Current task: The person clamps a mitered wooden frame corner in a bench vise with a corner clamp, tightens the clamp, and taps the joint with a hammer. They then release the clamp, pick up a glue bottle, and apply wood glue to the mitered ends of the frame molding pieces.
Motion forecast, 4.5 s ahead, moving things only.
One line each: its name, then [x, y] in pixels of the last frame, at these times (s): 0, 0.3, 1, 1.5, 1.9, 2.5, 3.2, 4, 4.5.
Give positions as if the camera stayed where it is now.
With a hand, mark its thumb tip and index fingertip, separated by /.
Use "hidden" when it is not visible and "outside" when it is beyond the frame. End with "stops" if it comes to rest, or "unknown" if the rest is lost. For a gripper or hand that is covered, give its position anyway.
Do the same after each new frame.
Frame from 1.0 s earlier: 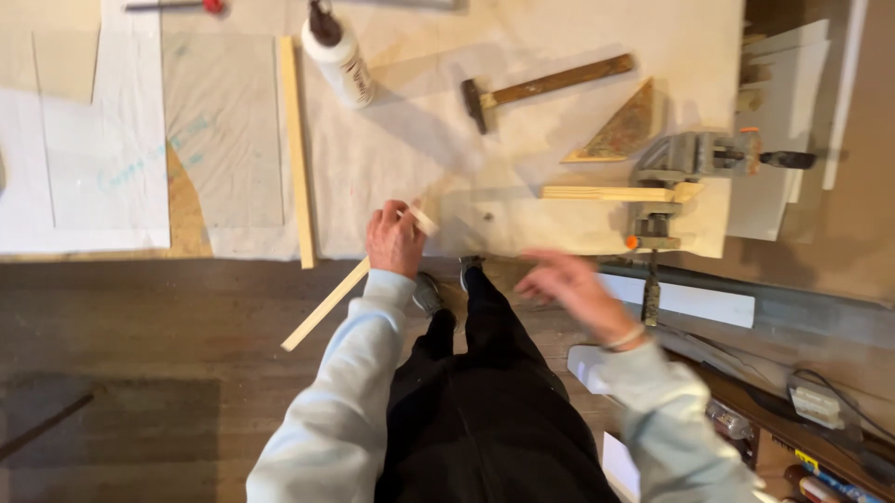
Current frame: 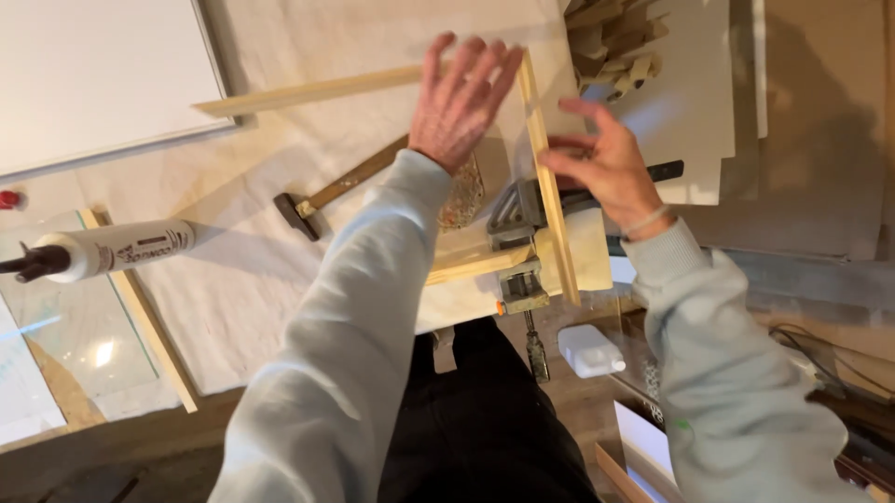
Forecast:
L-shaped wooden frame molding: [529, 95] [525, 79] [539, 64] [540, 33] stops
L-shaped wooden frame molding: [144, 319] [144, 319] [144, 319] [196, 294] [209, 282] [170, 420] [205, 501] outside outside
white glue bottle with brown nozzle: [115, 249] [115, 249] [115, 249] [115, 249] [115, 249] [115, 249] [144, 242] outside outside
left hand: [482, 82]/[506, 47] [390, 153]/[383, 119] [202, 315]/[131, 327] [194, 321]/[149, 321] [194, 323]/[180, 321] [156, 454]/[142, 444] outside outside outside
right hand: [549, 158]/[561, 103] [540, 113]/[558, 63] [537, 108]/[560, 48] [514, 94]/[523, 61] [249, 253]/[267, 273] [276, 243]/[286, 276] [146, 212]/[142, 226] outside outside

